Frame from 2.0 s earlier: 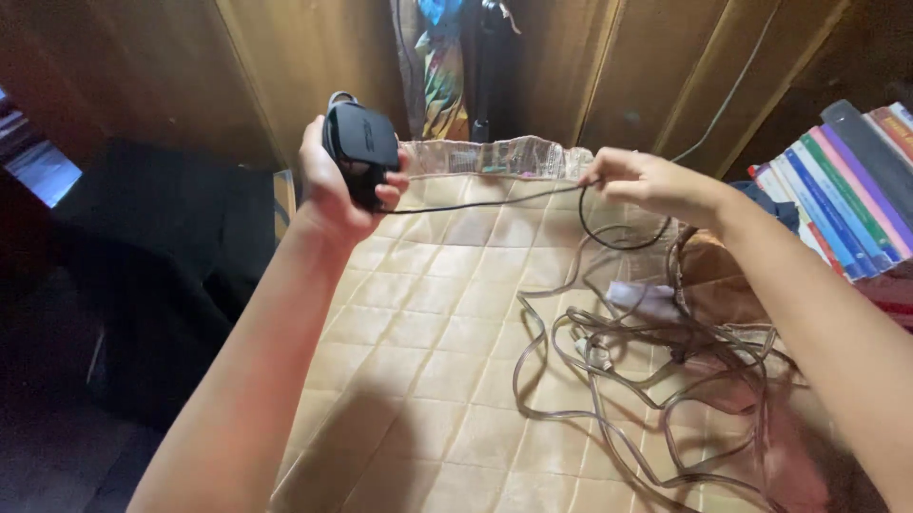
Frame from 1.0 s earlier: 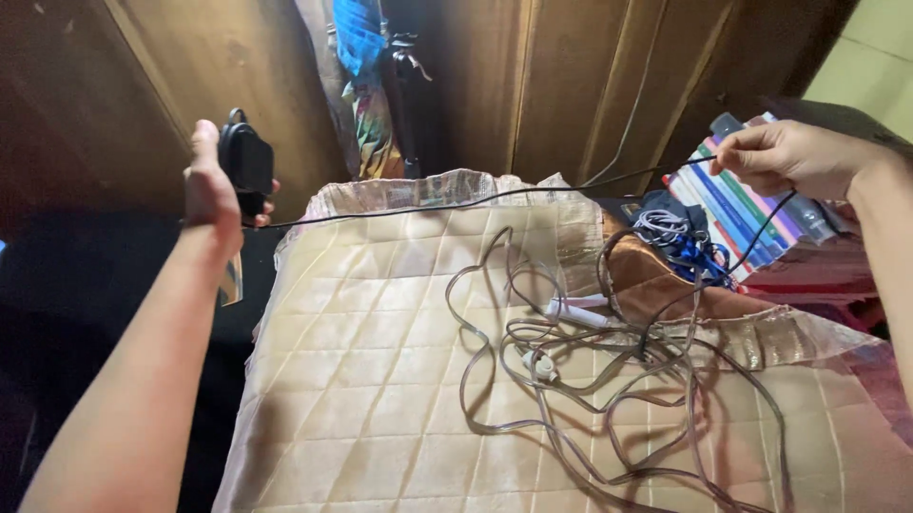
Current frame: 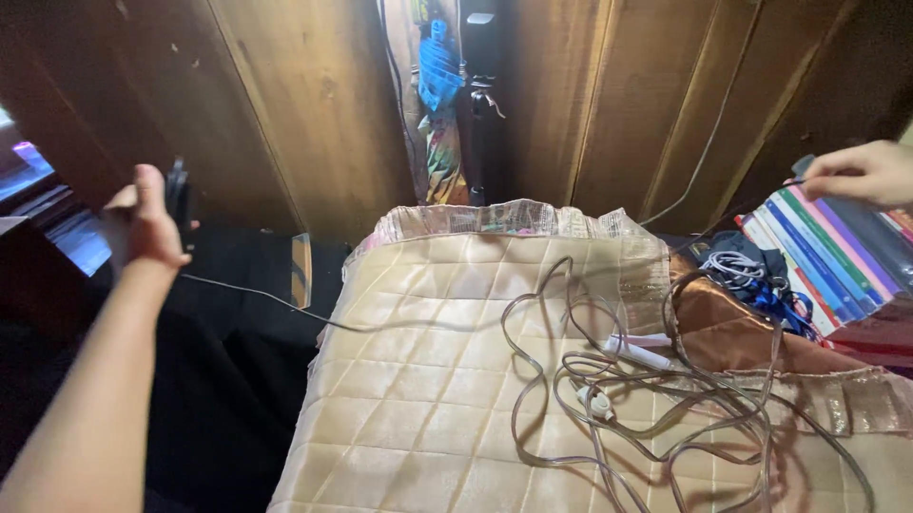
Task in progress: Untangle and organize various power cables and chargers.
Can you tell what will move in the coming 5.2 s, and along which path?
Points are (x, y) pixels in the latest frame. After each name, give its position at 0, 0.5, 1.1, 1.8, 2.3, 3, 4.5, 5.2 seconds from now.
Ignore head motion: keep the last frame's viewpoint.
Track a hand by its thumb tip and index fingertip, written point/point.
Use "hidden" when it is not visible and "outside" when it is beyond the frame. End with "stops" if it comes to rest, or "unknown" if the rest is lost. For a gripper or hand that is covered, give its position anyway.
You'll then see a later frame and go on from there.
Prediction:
black laptop charger with cable: (178, 200) (369, 188) (433, 203) (476, 276) (513, 314) (509, 296) (420, 245) (526, 306)
left hand: (140, 163)/(176, 187) (336, 151)/(371, 185) (385, 173)/(443, 194) (440, 240)/(487, 261) (499, 274)/(525, 301) (517, 285)/(511, 287) (363, 236)/(430, 229) (515, 272)/(548, 289)
right hand: (805, 191)/(808, 196) (685, 263)/(650, 248) (482, 287)/(475, 310) (526, 299)/(538, 307) (554, 298)/(566, 289) (528, 267)/(524, 277) (554, 305)/(560, 325) (567, 238)/(570, 236)

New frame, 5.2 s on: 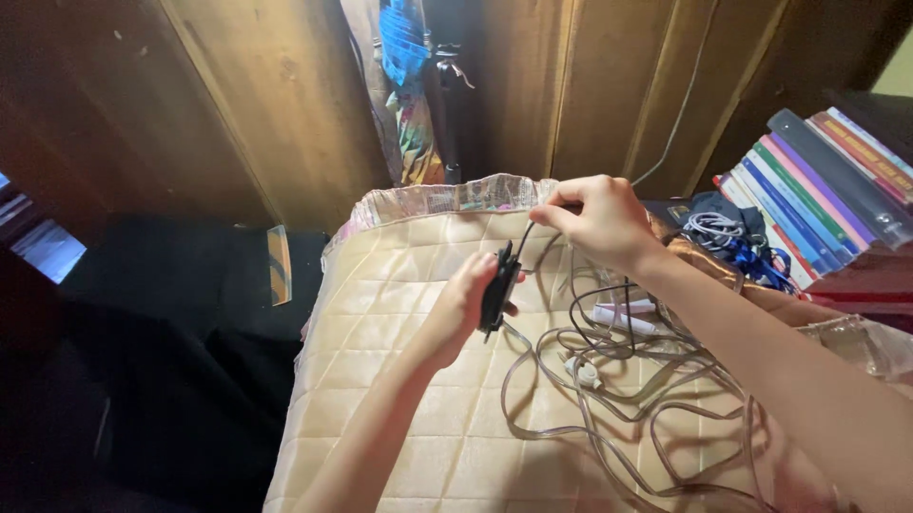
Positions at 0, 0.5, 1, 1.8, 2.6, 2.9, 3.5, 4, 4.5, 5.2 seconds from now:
black laptop charger with cable: (498, 291) (509, 275) (440, 249) (477, 288) (487, 301) (490, 307) (480, 289) (468, 244) (415, 233) (499, 296)
left hand: (483, 256)/(521, 271) (516, 269)/(509, 237) (402, 228)/(427, 220) (442, 240)/(495, 254) (493, 267)/(504, 283) (496, 272)/(513, 286) (468, 251)/(495, 269) (451, 221)/(466, 224) (366, 211)/(423, 214) (493, 251)/(520, 279)
right hand: (535, 215)/(540, 212) (518, 225)/(529, 227) (491, 313)/(496, 329) (527, 285)/(513, 273) (603, 252)/(604, 276) (583, 221)/(569, 248) (541, 248)/(522, 265) (478, 280)/(481, 287) (483, 292)/(484, 317) (534, 228)/(559, 221)

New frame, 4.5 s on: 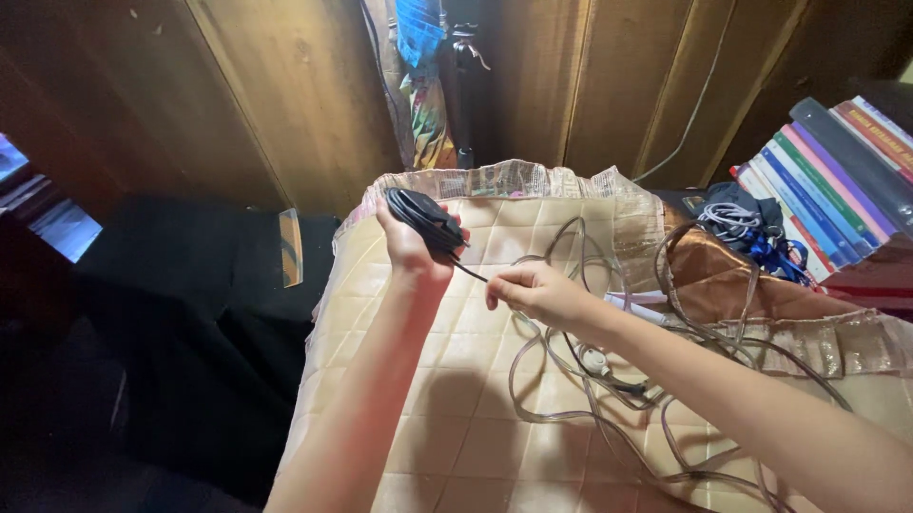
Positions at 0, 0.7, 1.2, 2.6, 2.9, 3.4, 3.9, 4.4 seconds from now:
black laptop charger with cable: (425, 222) (510, 288) (509, 261) (452, 238) (457, 238) (465, 253) (483, 267) (486, 260)
left hand: (376, 199)/(432, 204) (503, 242)/(529, 271) (514, 249)/(502, 224) (405, 218)/(443, 200) (397, 219)/(454, 196) (412, 223)/(466, 214) (450, 228)/(510, 232) (449, 218)/(510, 220)
right hand: (491, 283)/(493, 309) (545, 220)/(570, 214) (547, 224)/(558, 228) (513, 281)/(505, 290) (527, 275)/(507, 261) (531, 293)/(515, 274) (533, 302)/(527, 297) (529, 288)/(518, 270)

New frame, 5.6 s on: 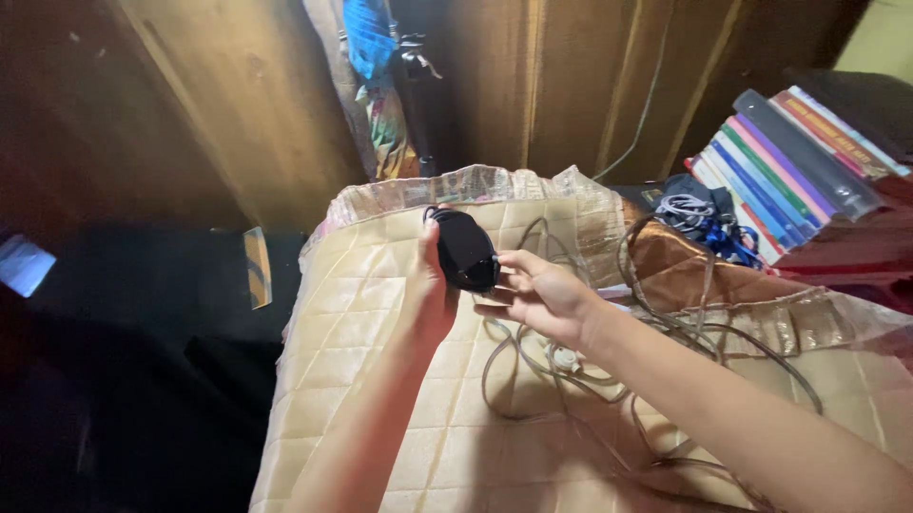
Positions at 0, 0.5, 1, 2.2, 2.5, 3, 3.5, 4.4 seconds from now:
black laptop charger with cable: (465, 251) (596, 227) (695, 187) (709, 213) (713, 220) stops
long brown power cord: (621, 388) (621, 388) (621, 388) (621, 388) (621, 388) (621, 388) (621, 388) (614, 363)
folded white paper: (615, 295) (615, 295) (615, 295) (615, 295) (615, 295) (582, 302) (579, 198) (404, 345)
left hand: (427, 225)/(454, 209) (560, 217)/(571, 218) (667, 222)/(658, 180) (666, 208)/(656, 160) (581, 225)/(567, 171) (531, 286)/(524, 238) (579, 219)/(557, 193) (404, 312)/(394, 305)
right hand: (498, 254)/(484, 258) (609, 230)/(593, 225) (700, 196)/(693, 189) (674, 190)/(682, 161) (628, 207)/(635, 167) (597, 307)/(597, 286) (596, 221)/(602, 209) (570, 232)/(590, 225)

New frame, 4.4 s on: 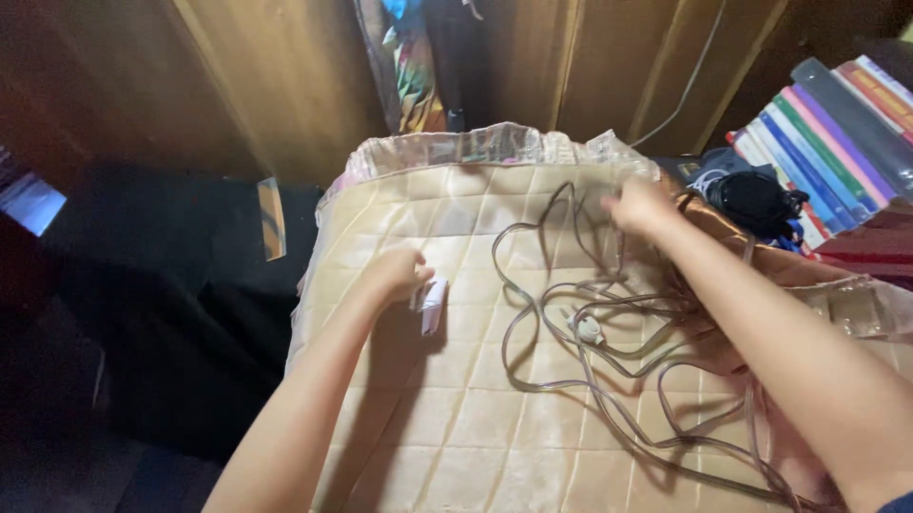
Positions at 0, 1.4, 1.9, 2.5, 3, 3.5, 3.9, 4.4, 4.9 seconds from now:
long brown power cord: (635, 335) (618, 330) (622, 321) (627, 314) (638, 316) (623, 318) (645, 321) (644, 304) (619, 305)
left hand: (430, 272)/(420, 265) (470, 65)/(451, 75) (512, 141)/(510, 140) (475, 133)/(450, 130) (557, 91)/(546, 92) (469, 108)/(464, 124) (465, 124)/(453, 145) (581, 136)/(564, 102) (559, 54)/(563, 31)
right hand: (602, 203)/(622, 197) (467, 137)/(478, 87) outside/(570, 4) outside/(784, 27) (588, 58)/(587, 24) outside outside outside (621, 18)/(584, 9)

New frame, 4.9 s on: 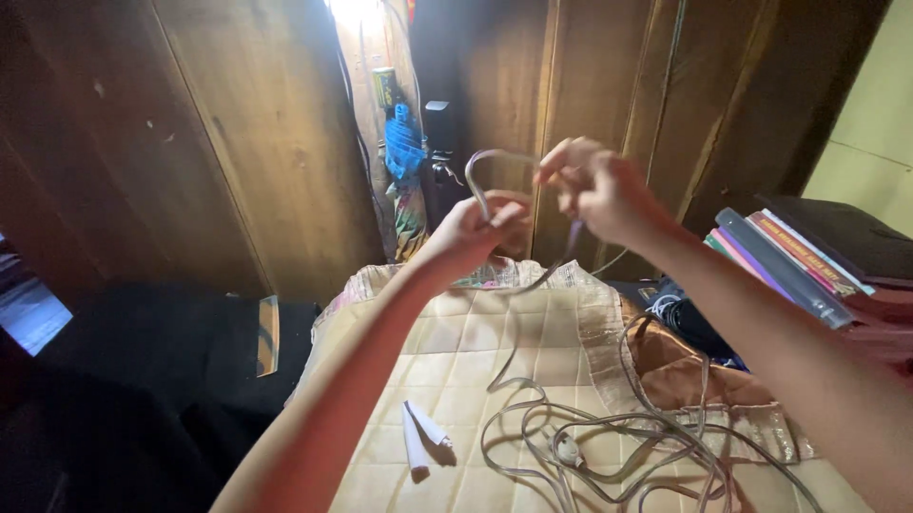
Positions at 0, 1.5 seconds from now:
long brown power cord: (592, 427) (629, 455)
left hand: (528, 218)/(530, 197) (460, 305)/(461, 323)
right hand: (573, 190)/(545, 183) (536, 303)/(535, 298)

